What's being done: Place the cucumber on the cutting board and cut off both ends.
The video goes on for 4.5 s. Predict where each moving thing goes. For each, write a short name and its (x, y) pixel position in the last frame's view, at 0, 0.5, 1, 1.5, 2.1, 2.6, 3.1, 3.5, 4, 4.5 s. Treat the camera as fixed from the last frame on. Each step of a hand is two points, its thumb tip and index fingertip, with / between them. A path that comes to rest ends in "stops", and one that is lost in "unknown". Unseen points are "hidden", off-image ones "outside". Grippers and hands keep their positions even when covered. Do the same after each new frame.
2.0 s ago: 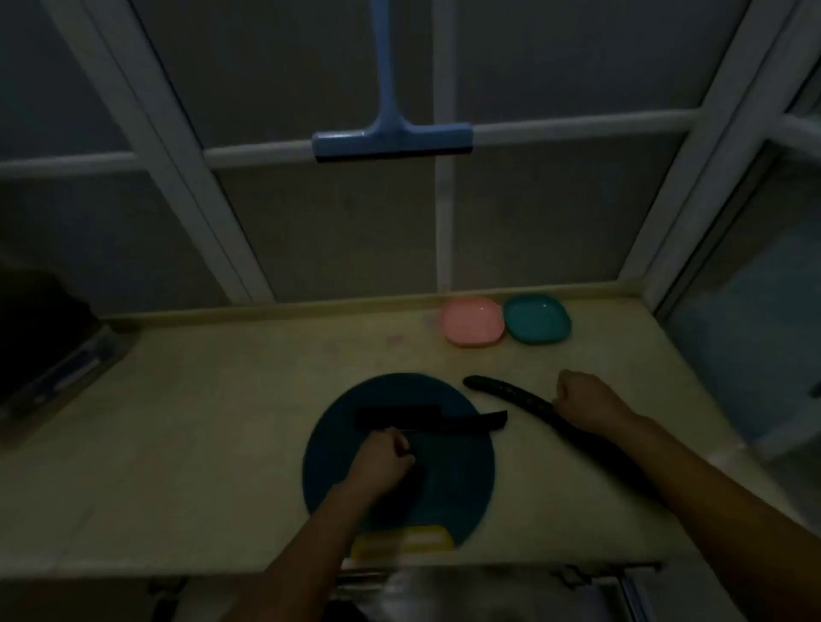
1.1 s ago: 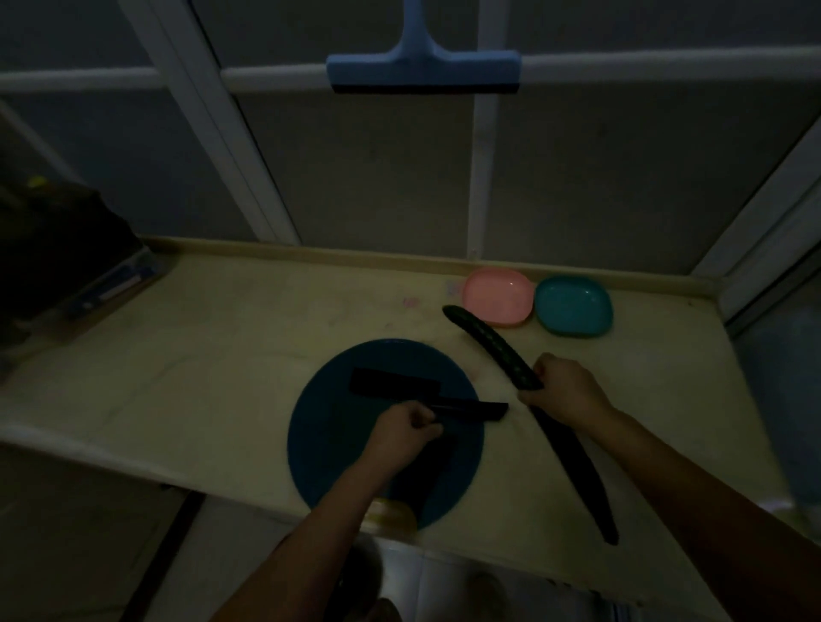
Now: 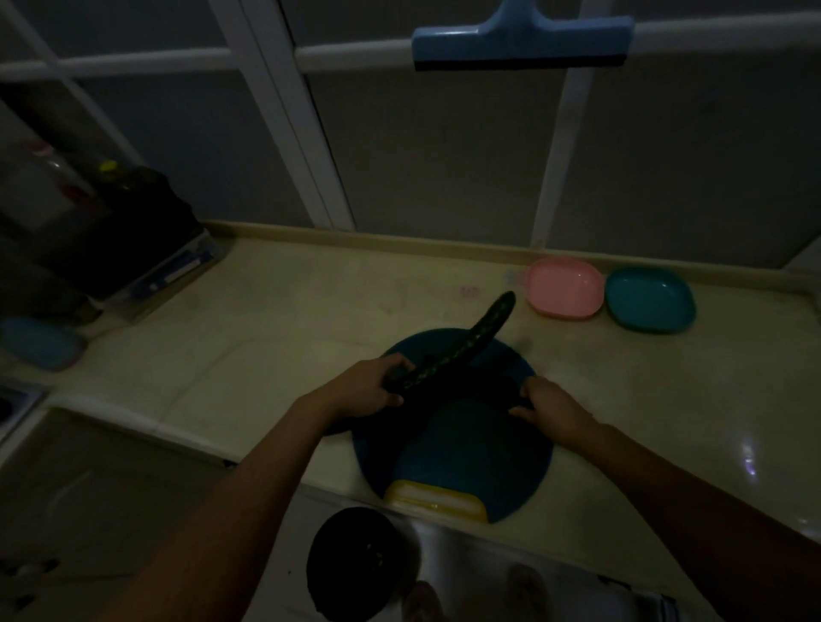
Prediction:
long dark green cucumber: (426, 372) (432, 391) (439, 385) (445, 376) (433, 389) stops
black kitchen knife: (477, 383) (546, 366) (543, 378) (553, 387) (535, 439) (532, 447) (534, 447) (532, 446) (527, 444) (530, 451)
left hand: (403, 399)/(413, 368) (417, 378)/(434, 362) (438, 394)/(447, 366) (495, 404)/(486, 383) (481, 429)/(468, 399) stops
right hand: (510, 409)/(522, 398) (563, 386)/(581, 399) (559, 395)/(571, 413) (574, 408)/(587, 428) (569, 441)/(597, 478) (563, 449)/(587, 482) (563, 444)/(587, 475) (553, 458)/(592, 479) (552, 472)/(574, 460) (555, 479)/(587, 485)

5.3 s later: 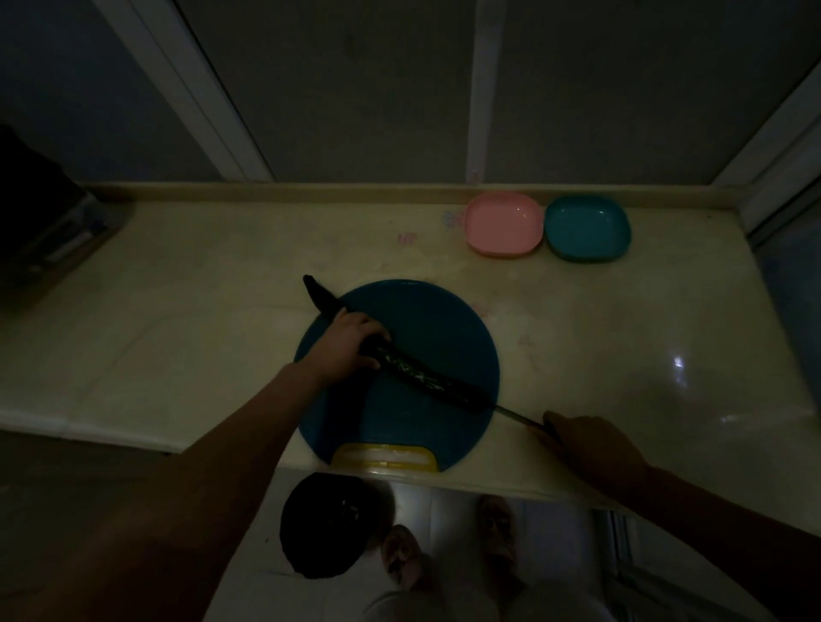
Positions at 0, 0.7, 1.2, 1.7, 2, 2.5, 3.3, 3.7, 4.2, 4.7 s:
long dark green cucumber: (391, 359) (400, 363) (398, 362) (397, 362) (398, 361) (397, 360) (405, 383) stops
black kitchen knife: (503, 410) (468, 400) (459, 399) (458, 399) (454, 397) (451, 396) (482, 425) (445, 406) (431, 397) (424, 396)
left hand: (377, 365)/(385, 336) (392, 372)/(393, 329) (397, 372)/(383, 332) (398, 373)/(382, 333) (398, 371)/(382, 332) (402, 374)/(382, 333) (372, 381)/(370, 344) (382, 391)/(364, 349) (382, 384)/(320, 320) (384, 384)/(322, 324)
right hand: (526, 419)/(552, 435) (491, 428)/(512, 428) (493, 440)/(507, 427) (473, 425)/(500, 428) (477, 411)/(506, 439) (465, 413)/(482, 410) (510, 429)/(534, 456) (468, 408)/(500, 425) (459, 440)/(477, 426) (473, 476)/(469, 419)

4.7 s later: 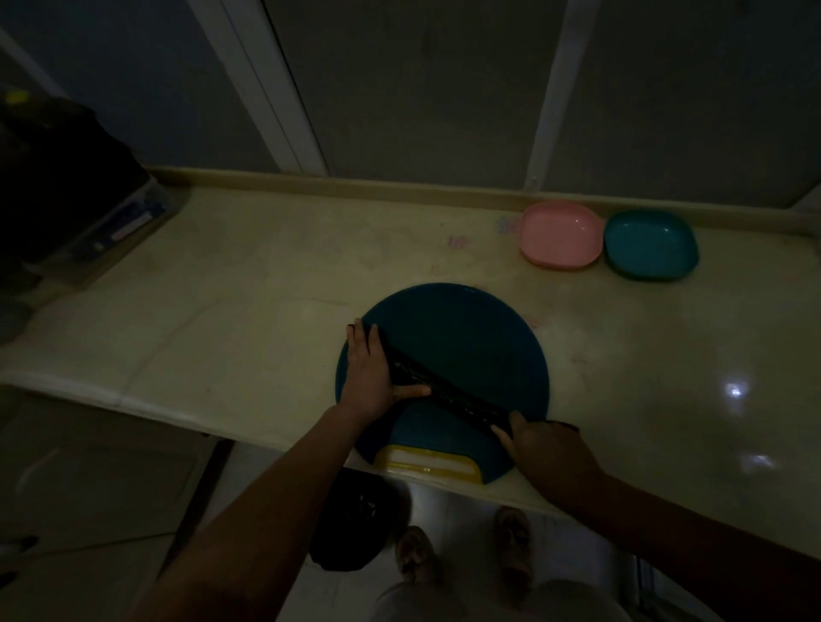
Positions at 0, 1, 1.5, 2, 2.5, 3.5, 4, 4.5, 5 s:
black kitchen knife: (471, 405) (470, 397) (526, 432) (528, 438) (472, 407) (442, 389) (429, 384) (423, 376) (436, 385)
left hand: (431, 388)/(371, 323) (433, 369)/(373, 319) (425, 378)/(378, 320) (402, 371)/(372, 332) (404, 378)/(350, 335) (414, 384)/(336, 340) stops
right hand: (516, 491)/(517, 433) (499, 426)/(510, 407) (563, 430)/(577, 449) (561, 440)/(576, 459) (487, 411)/(525, 428) (454, 391)/(481, 417) (447, 408)/(474, 422) (441, 386)/(457, 384) (452, 400)/(474, 401)

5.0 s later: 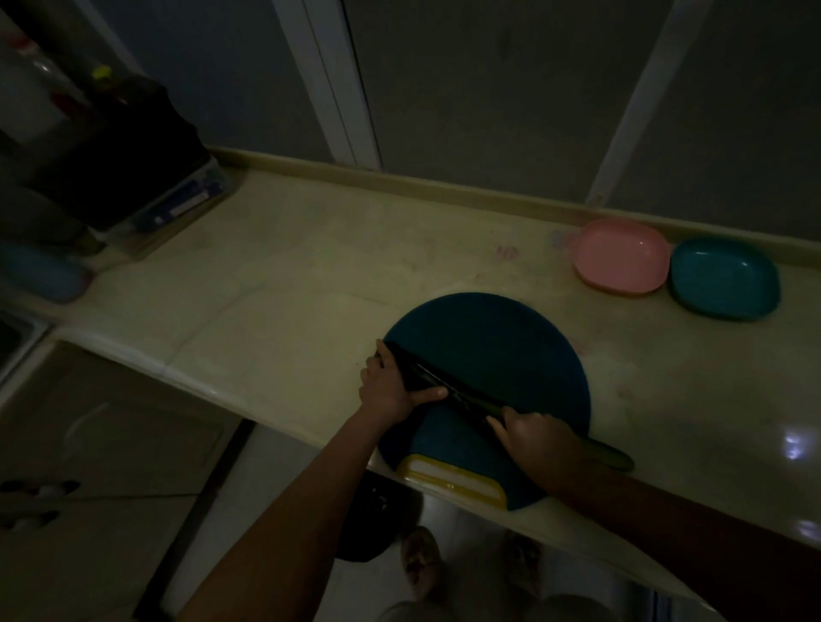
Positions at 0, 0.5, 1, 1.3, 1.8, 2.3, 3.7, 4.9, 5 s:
long dark green cucumber: (484, 409) (486, 415) (492, 419) (481, 415) (481, 417) (486, 406) (500, 414) (507, 415) (507, 415)
black kitchen knife: (470, 400) (491, 415) (518, 440) (485, 408) (450, 376) (444, 363) (438, 372) (438, 359) (449, 355)
left hand: (447, 391)/(376, 336) (446, 391)/(374, 338) (429, 366)/(388, 347) (415, 368)/(404, 386) (428, 363)/(420, 380) (432, 359)/(422, 376) (427, 366)/(424, 374) (387, 358)/(390, 358) (383, 348)/(380, 349)
right hand: (485, 419)/(507, 423) (514, 426)/(521, 412) (541, 453)/(543, 440) (499, 423)/(517, 417) (462, 385)/(478, 399) (453, 381)/(467, 399) (444, 380)/(462, 404) (446, 372)/(471, 412) (464, 370)/(491, 411)

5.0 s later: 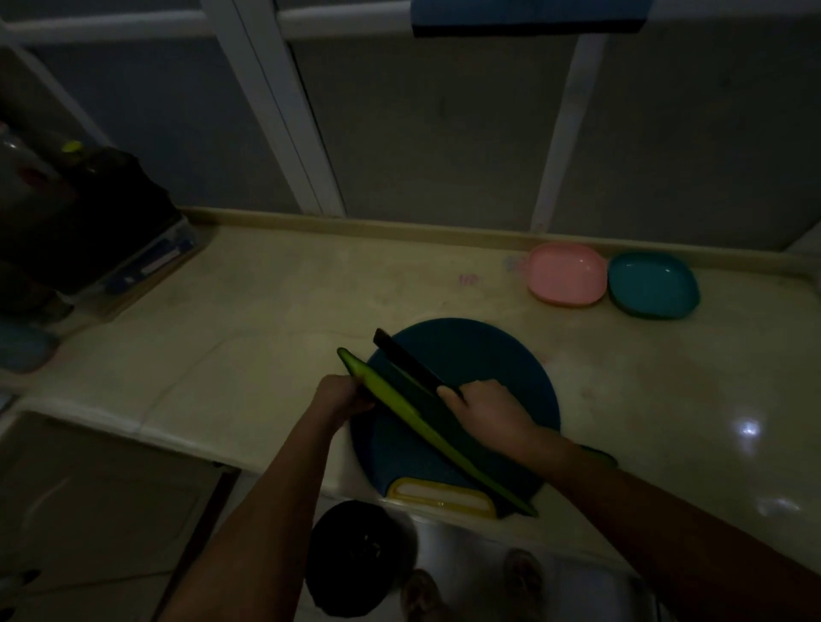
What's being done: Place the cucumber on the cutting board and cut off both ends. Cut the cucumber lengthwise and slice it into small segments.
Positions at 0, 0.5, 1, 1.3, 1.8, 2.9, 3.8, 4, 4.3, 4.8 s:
long dark green cucumber: (482, 422) (493, 425) (491, 423) (494, 392) (489, 370) (498, 384) (478, 374) (478, 371) (474, 372) (444, 364)
lengthwise cucumber half: (431, 436) (438, 432) (442, 431) (447, 429) (462, 430) (464, 418) (454, 424) stops
black kitchen knife: (425, 375) (506, 378) (479, 376) (481, 346) (457, 327) (549, 361) (470, 344) (493, 323) (528, 318) (524, 331)
left hand: (363, 378)/(360, 381) (407, 408)/(402, 408) (421, 401)/(411, 406) (430, 394)/(415, 403) (445, 393)/(430, 405) (445, 420)/(440, 383) (439, 378)/(430, 348) (448, 370)/(454, 337) (460, 370)/(469, 350) (437, 368)/(453, 341)
right hand: (439, 386)/(468, 422) (514, 438)/(538, 423) (485, 421)/(502, 419) (490, 387)/(503, 385) (483, 366)/(482, 360) (553, 417)/(579, 413) (488, 389)/(500, 375) (494, 365)/(516, 360) (533, 346)/(546, 354) (536, 356)/(551, 375)

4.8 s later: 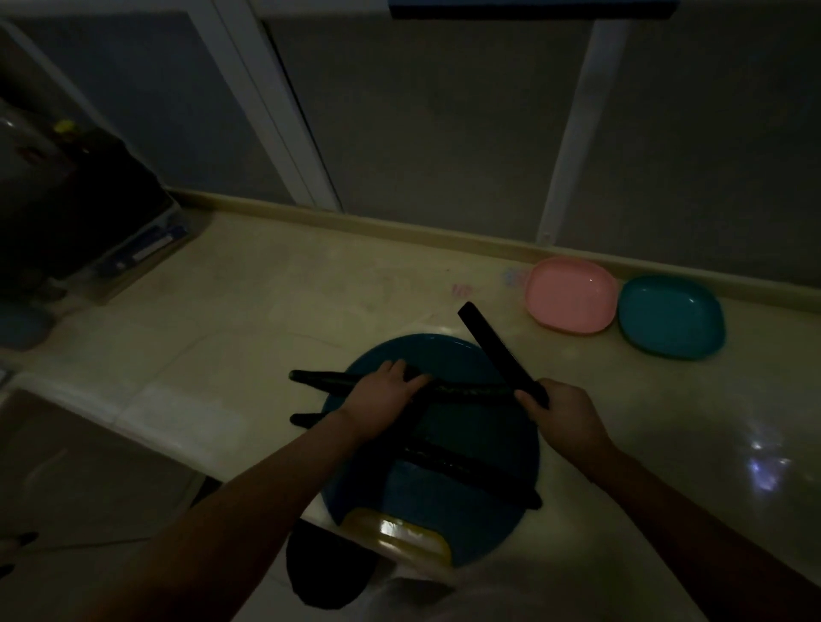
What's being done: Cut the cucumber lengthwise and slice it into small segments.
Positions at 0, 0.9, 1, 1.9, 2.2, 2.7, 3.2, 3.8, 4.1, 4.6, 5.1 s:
long dark green cucumber: (418, 389) (377, 426) (374, 429) (363, 438) stops
black kitchen knife: (508, 363) (500, 371) (501, 371) (487, 375) (489, 375) (489, 373) (493, 374) stops
left hand: (410, 392)/(432, 363) (466, 401)/(471, 360) (461, 396)/(477, 355) (453, 397)/(465, 365) (455, 393)/(461, 369) stops
right hand: (518, 393)/(531, 417) (513, 395)/(525, 415) (514, 394)/(527, 411) (501, 393)/(514, 408) (503, 392)/(514, 419) (502, 393)/(520, 417) (506, 397)/(521, 421) (504, 396)/(514, 417) (507, 400)/(523, 425) (503, 396)/(520, 422) (505, 403)/(521, 427)

